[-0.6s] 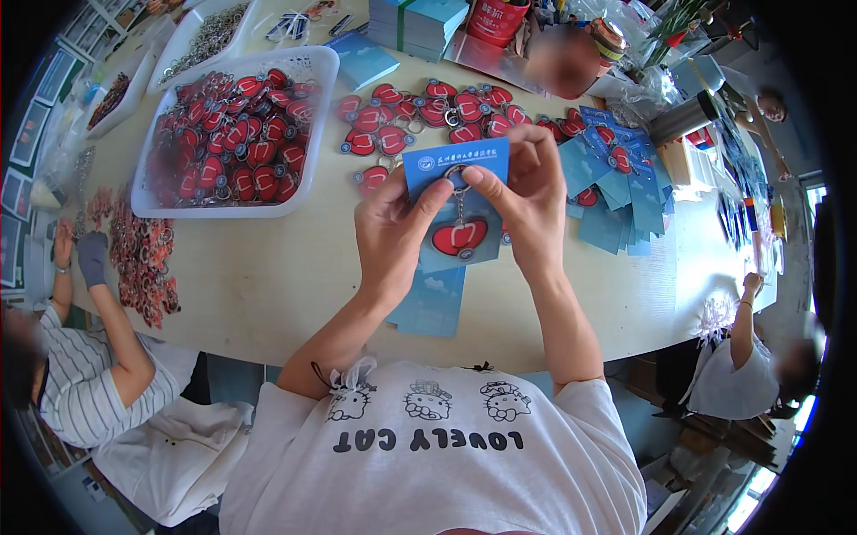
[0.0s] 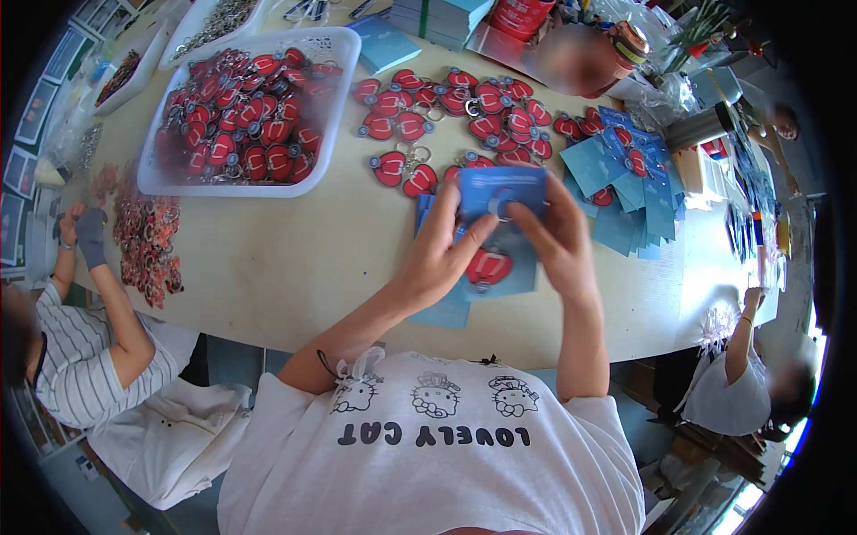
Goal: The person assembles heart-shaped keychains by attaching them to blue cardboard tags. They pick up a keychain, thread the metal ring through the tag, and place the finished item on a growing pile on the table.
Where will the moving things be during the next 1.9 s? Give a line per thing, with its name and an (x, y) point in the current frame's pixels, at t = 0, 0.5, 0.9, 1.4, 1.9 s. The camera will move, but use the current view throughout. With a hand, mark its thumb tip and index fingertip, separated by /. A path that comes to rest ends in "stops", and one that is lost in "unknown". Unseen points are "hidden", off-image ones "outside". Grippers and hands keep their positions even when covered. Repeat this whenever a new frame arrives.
blue cardboard tag: (499, 230) (624, 176) stops
red heart keychain: (487, 266) (619, 172) stops
blue cardboard tag: (441, 278) (443, 272) (419, 256) (447, 176) (475, 194)
red heart keychain: (420, 181) (420, 181) (420, 181) (436, 209) (464, 231)
left hand: (490, 219)/(481, 181) (443, 241)/(420, 222) (411, 215)/(407, 223) (424, 158)/(427, 155) (458, 170)/(462, 148)
right hand: (525, 204)/(529, 172) (509, 152)/(513, 131) (439, 157)/(443, 147) (463, 162)/(477, 154) (492, 166)/(518, 129)

